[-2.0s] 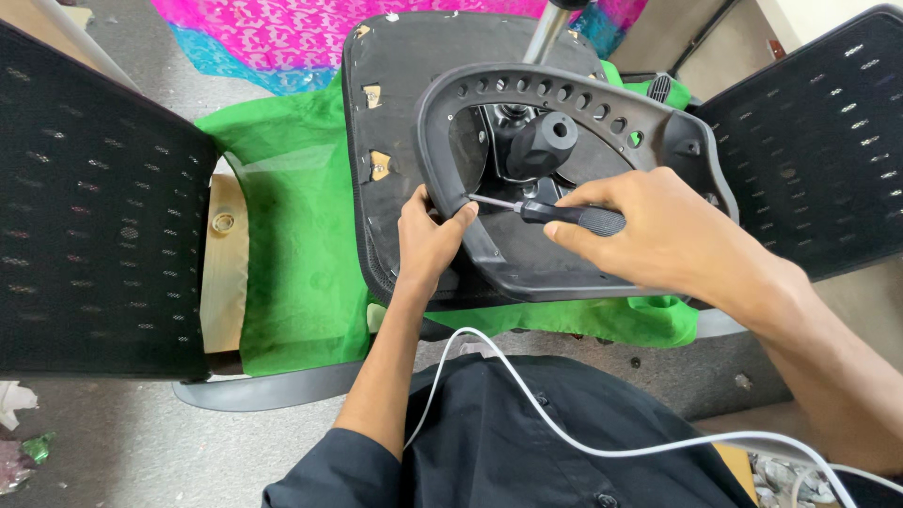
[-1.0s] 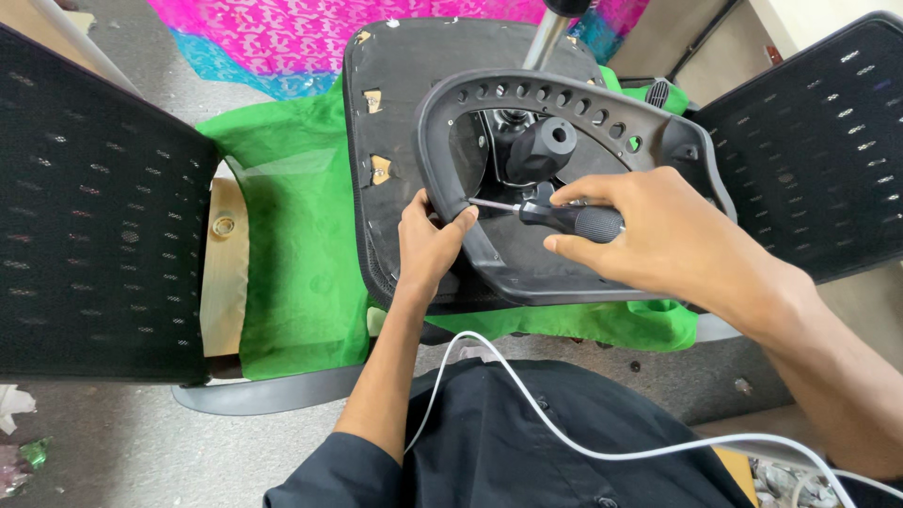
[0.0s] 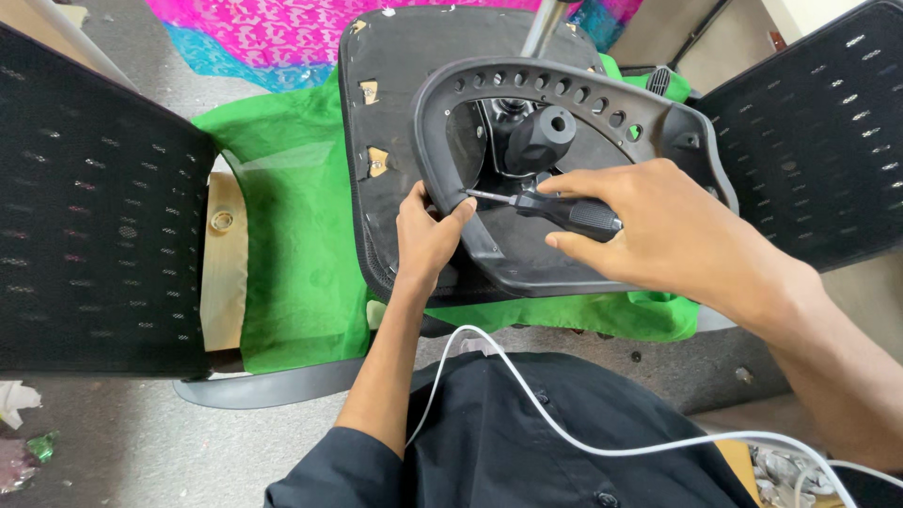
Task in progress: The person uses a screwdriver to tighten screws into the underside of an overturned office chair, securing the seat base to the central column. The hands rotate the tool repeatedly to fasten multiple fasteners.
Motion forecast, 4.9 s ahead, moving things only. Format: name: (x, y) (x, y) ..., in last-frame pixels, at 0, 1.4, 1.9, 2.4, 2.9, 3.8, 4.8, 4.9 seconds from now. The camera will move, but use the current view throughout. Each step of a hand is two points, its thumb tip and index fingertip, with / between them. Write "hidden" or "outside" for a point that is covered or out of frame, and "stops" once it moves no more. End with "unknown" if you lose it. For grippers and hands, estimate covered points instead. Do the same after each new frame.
black-handled screwdriver: (540, 206) (624, 226) (661, 238) (664, 227) (638, 236) (653, 237) (662, 237) (665, 239)
left hand: (471, 204)/(454, 195) (470, 205)/(410, 139) (529, 206)/(531, 197) (525, 216)/(520, 198) (551, 225)/(530, 180) (530, 221)/(532, 215) (548, 196)/(560, 185) (551, 196)/(562, 182)
right hand: (546, 240)/(536, 182) (631, 248)/(636, 220) (670, 260)/(675, 238) (678, 249)/(684, 224) (655, 259)/(652, 236) (672, 265)/(672, 239) (693, 258)/(684, 240) (703, 253)/(689, 244)

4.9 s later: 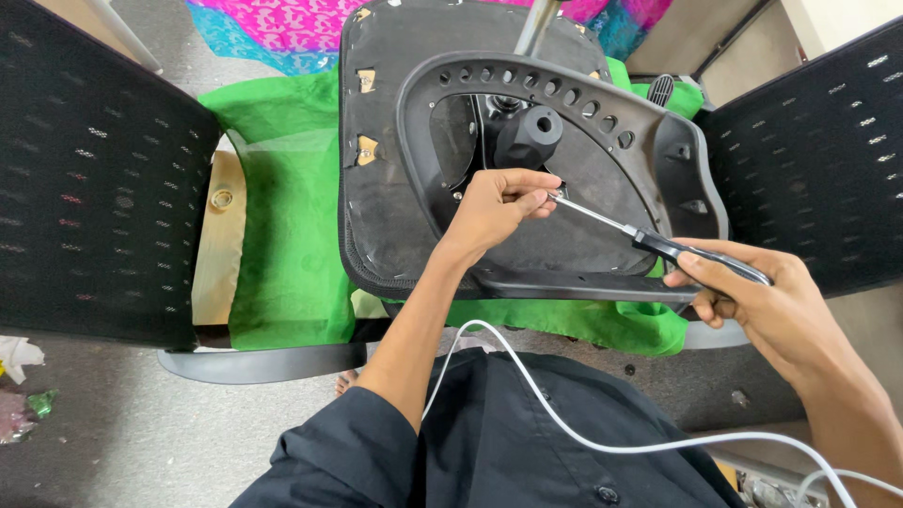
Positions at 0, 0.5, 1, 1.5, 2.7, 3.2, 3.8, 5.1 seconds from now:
black-handled screwdriver: (655, 244) (667, 246) (670, 250) (676, 249) (679, 246) (691, 236) (730, 243) (761, 278)
small metal screw: (549, 196) (555, 206) (558, 200) (570, 197) (567, 198) (582, 179) (626, 184) (654, 231)
left hand: (545, 193)/(557, 181) (550, 209)/(563, 181) (552, 193)/(561, 163) (562, 195)/(571, 187) (557, 195)/(564, 185) (570, 175)/(580, 173) (612, 175)/(626, 168) (648, 200)/(647, 218)
right hand: (690, 261)/(679, 251) (712, 268)/(694, 250) (710, 278)/(696, 254) (714, 279)/(699, 251) (720, 277)/(706, 252) (726, 269)/(724, 248) (764, 273)/(774, 250) (783, 290)/(799, 283)

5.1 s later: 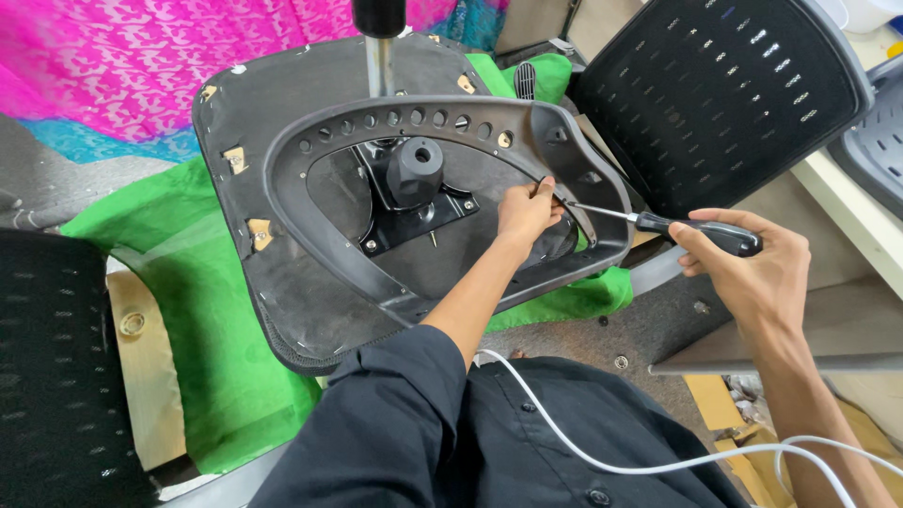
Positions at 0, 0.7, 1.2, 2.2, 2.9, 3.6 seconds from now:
right hand: (680, 230)/(693, 217) (672, 247)/(689, 223) (689, 214)/(697, 214) (694, 216)/(701, 220) (692, 221)/(704, 200) (698, 227)/(716, 200)

